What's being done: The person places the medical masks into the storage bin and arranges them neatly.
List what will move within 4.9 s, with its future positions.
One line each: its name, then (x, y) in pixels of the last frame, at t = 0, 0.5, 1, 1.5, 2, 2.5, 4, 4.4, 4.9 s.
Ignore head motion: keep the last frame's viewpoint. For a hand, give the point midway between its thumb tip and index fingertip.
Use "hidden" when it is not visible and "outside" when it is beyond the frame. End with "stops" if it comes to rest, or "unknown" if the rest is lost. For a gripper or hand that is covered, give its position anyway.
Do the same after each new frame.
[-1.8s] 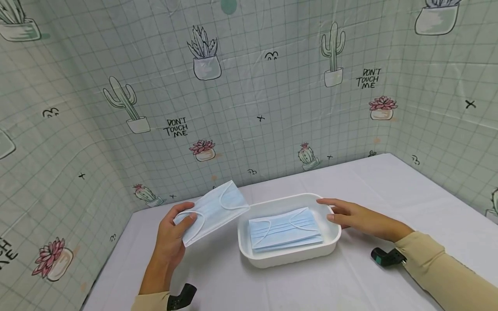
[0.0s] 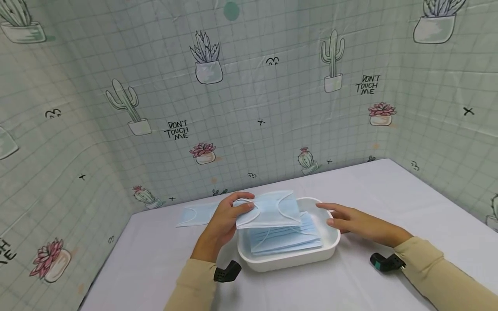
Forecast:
light blue medical mask: (268, 211) (279, 215) (285, 219) (284, 222) (286, 227) (284, 229) (282, 237) stops
left hand: (256, 200) (269, 201) (275, 205) (273, 209) (273, 215) (270, 214) (256, 208) (244, 206) (214, 208)

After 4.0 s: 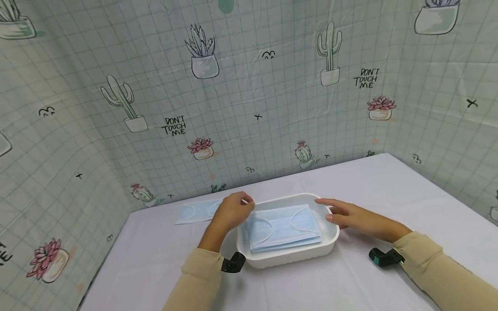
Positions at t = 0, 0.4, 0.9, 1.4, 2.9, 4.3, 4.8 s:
light blue medical mask: (200, 212) (200, 212) (200, 212) (200, 212) (199, 213) (191, 206) (188, 202)
left hand: (255, 202) (243, 200) (213, 203) (195, 210) (183, 215) (186, 210) (184, 206)

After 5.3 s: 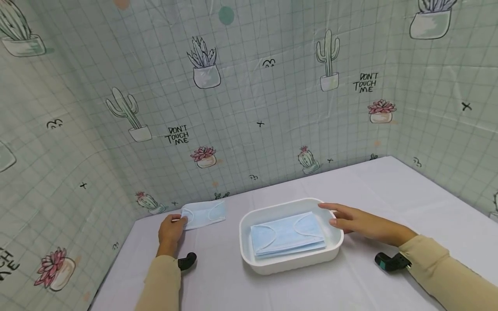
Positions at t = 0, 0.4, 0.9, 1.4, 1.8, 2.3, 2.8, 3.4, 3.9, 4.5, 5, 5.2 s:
light blue medical mask: (204, 214) (199, 215) (201, 215) (202, 209) (207, 208) (214, 204) (215, 203) (220, 208) (220, 209) (225, 207) (235, 209) (242, 206)
left hand: (186, 217) (181, 216) (185, 215) (187, 215) (191, 213) (201, 209) (204, 211) (207, 214) (209, 215) (213, 212) (222, 210) (228, 207)

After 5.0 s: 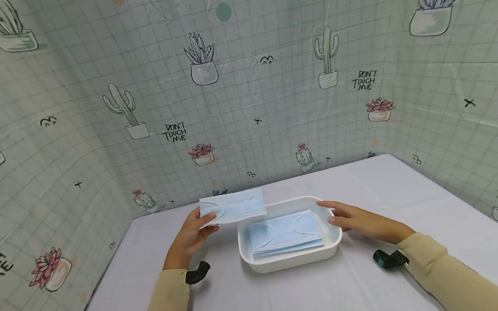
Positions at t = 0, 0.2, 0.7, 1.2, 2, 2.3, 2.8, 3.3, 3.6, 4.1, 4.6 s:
light blue medical mask: (233, 207) (240, 204) (261, 212) (269, 213) (283, 216) (288, 215) (287, 218) (285, 223) (285, 224) (284, 226) (286, 227)
left hand: (219, 208) (226, 205) (246, 207) (255, 209) (271, 211) (275, 210) (273, 213) (267, 212) (265, 214) (261, 211) (261, 212)

